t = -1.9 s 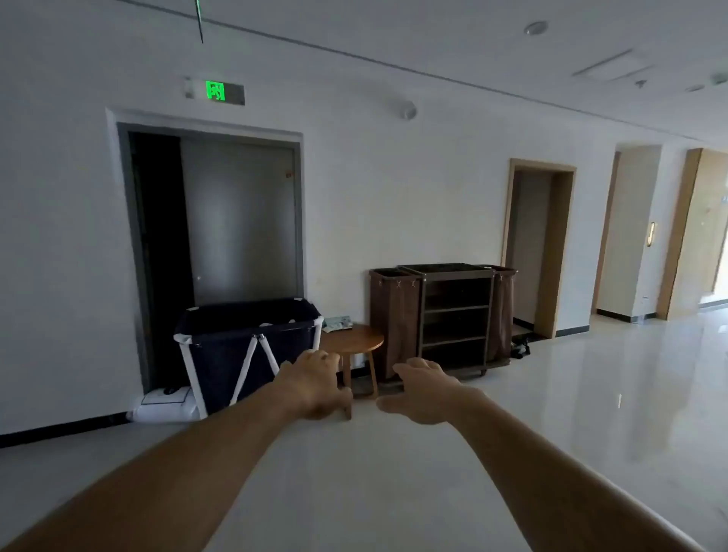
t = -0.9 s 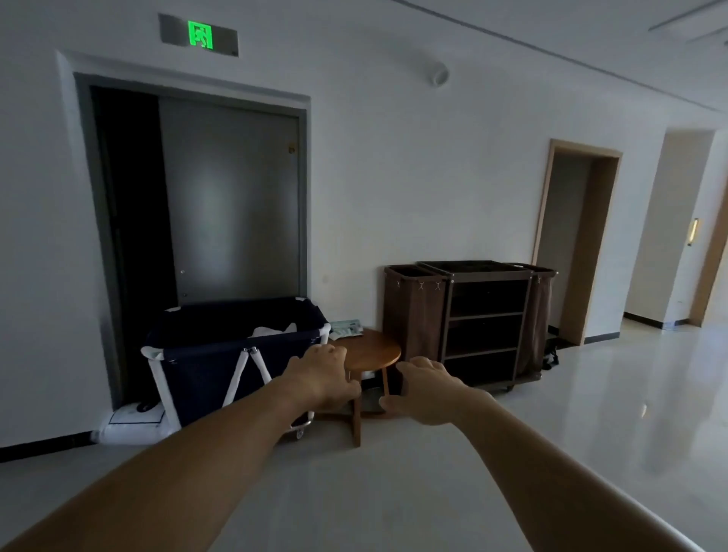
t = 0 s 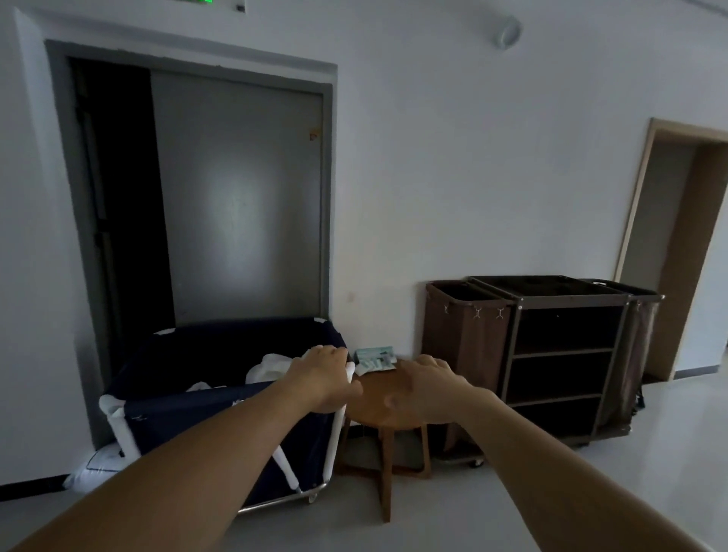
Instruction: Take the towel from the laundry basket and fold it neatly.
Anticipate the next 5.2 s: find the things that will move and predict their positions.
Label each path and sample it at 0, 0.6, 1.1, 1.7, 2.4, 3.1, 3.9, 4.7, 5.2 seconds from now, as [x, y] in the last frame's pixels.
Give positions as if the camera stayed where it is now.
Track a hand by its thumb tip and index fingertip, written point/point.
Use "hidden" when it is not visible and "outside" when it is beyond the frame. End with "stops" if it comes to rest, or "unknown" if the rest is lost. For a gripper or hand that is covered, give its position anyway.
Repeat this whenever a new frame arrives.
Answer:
white towel: hidden hidden [287, 388] [287, 388] [287, 388] [274, 388] [296, 331] [344, 274] [380, 295]
left hand: [361, 382]/[346, 363] [360, 319]/[348, 304] [332, 307]/[323, 297] [307, 309]/[298, 303] [277, 348]/[266, 349] [262, 379]/[251, 379] [296, 330]/[291, 323] [346, 253]/[340, 255] [376, 268]/[373, 270]
right hand: [381, 402]/[391, 360] [377, 324]/[382, 309] [346, 309]/[349, 301] [315, 312]/[319, 303] [286, 348]/[290, 345] [268, 391]/[278, 382] [298, 317]/[297, 316] [345, 275]/[350, 265] [382, 274]/[386, 277]

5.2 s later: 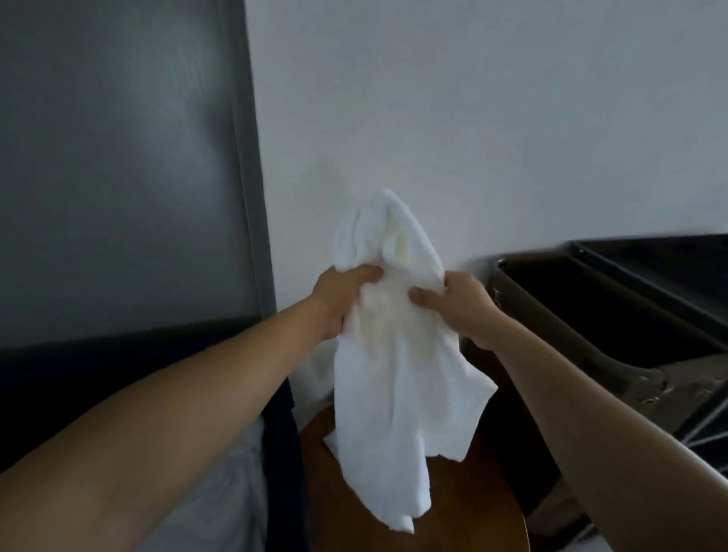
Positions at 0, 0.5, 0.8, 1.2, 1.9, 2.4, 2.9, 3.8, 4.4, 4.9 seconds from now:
white towel: [396, 362] [481, 443] [477, 455] [473, 423] [480, 440] [459, 434] [444, 441] [463, 434] [456, 435] [475, 450]
left hand: [385, 272]/[376, 272] [416, 403]/[403, 406] [439, 420]/[420, 377] [447, 316]/[446, 316] [455, 383]/[445, 358] [439, 360]/[432, 354] [431, 377]/[424, 376] [434, 333]/[445, 345] [377, 352]/[379, 360] [448, 360]/[442, 366]
right hand: [407, 295]/[419, 298] [466, 371]/[468, 371] [455, 395]/[451, 391] [471, 399]/[463, 381] [482, 365]/[476, 359] [475, 396]/[487, 356] [454, 425]/[439, 416] [467, 395]/[462, 376] [481, 361]/[486, 361] [473, 357]/[489, 366]

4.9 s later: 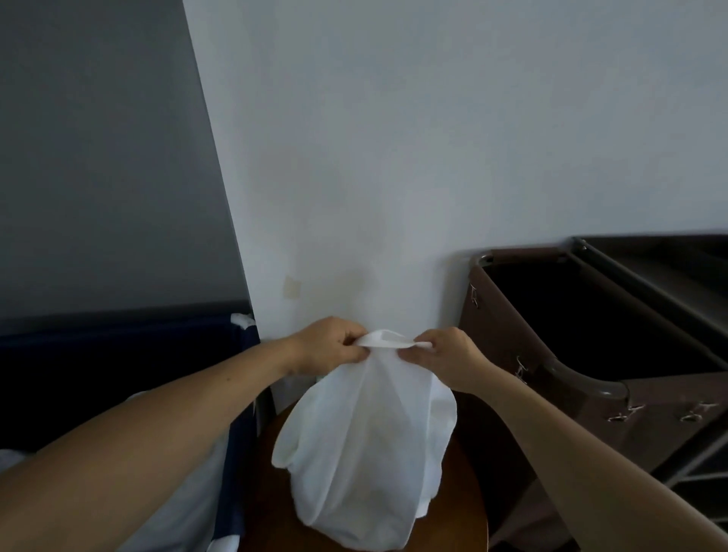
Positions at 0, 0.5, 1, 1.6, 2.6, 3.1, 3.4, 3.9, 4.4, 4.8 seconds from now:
white towel: [370, 444] [358, 444] [369, 450] [363, 430] [372, 451] [361, 428] [367, 415] [366, 424] [381, 445] [384, 424]
left hand: [366, 351]/[363, 357] [372, 331]/[379, 335] [376, 354]/[375, 352] [340, 296]/[318, 292] [372, 327]/[377, 326] [372, 289]/[369, 294] [319, 322]/[312, 328] [371, 287]/[368, 291] [393, 334]/[398, 307] [367, 311]/[370, 312]
right hand: [399, 351]/[417, 362] [383, 333]/[390, 338] [382, 348]/[389, 352] [384, 353]/[383, 352] [389, 347]/[394, 359] [394, 355]/[390, 359] [418, 325]/[421, 337] [408, 338]/[409, 342] [402, 323]/[408, 330] [412, 318]/[410, 310]

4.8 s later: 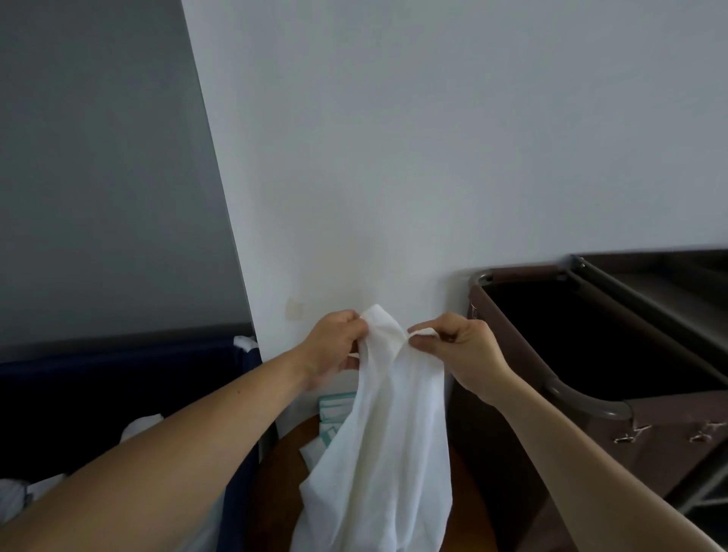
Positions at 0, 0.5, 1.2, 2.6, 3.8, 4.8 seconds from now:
white towel: [384, 450] [379, 463] [372, 456] [379, 355] [376, 364] [382, 352]
left hand: [366, 334]/[370, 335] [381, 353]/[385, 358] [377, 341]/[373, 349] [366, 325]/[363, 337] [293, 321]/[298, 336] [320, 299]/[318, 318]
right hand: [410, 340]/[408, 333] [391, 339]/[391, 326] [384, 338]/[399, 336] [397, 111]/[388, 111] [495, 139]/[481, 138] [459, 190]/[449, 180]

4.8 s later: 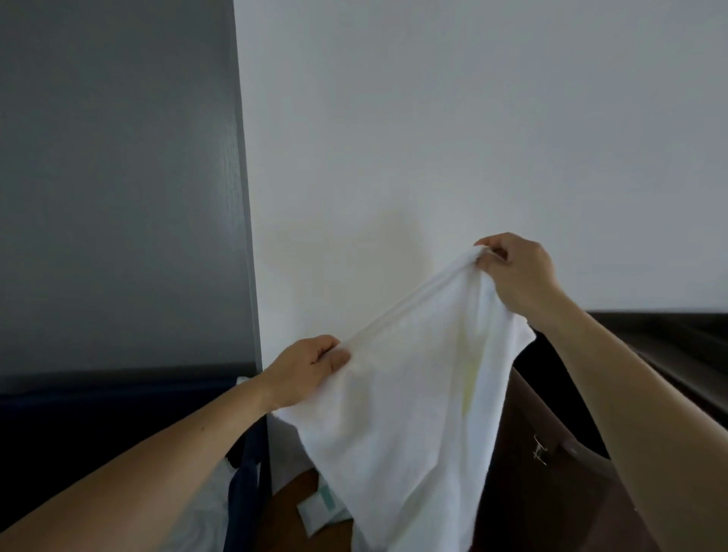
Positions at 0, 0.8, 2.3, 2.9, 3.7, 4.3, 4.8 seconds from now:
white towel: [409, 404] [421, 424] [417, 409] [394, 381] [351, 424] [358, 407] [393, 386]
left hand: [350, 347]/[346, 366] [333, 312]/[337, 332] [396, 277]/[402, 286] [365, 229]/[365, 240] [284, 291]/[289, 297] [260, 267]/[268, 271] [268, 238]/[279, 238]
right hand: [484, 253]/[474, 243] [506, 283]/[505, 272] [445, 347]/[450, 313] [462, 403]/[462, 385] [471, 408]/[460, 405] [471, 345]/[484, 340] [511, 268]/[530, 261]

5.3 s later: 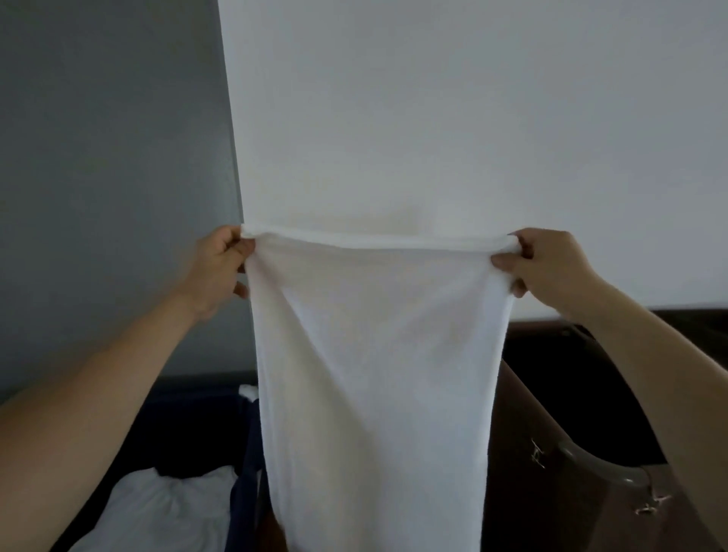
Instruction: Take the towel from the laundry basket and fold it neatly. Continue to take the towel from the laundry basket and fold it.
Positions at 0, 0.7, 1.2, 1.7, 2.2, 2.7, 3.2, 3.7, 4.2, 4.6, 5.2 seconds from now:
white towel: [378, 393] [395, 379] [401, 362] outside outside outside outside outside outside outside outside
left hand: [251, 238]/[262, 238] [270, 242]/[275, 244] [252, 232]/[260, 233] outside outside [294, 538]/[291, 537] [305, 516]/[302, 513] outside outside outside [314, 533]/[297, 501]
right hand: [497, 258]/[499, 248] [484, 248]/[486, 249] [507, 240]/[506, 235] outside/[511, 548] outside [433, 540]/[432, 541] [432, 532]/[435, 540] outside outside outside [365, 529]/[380, 499]

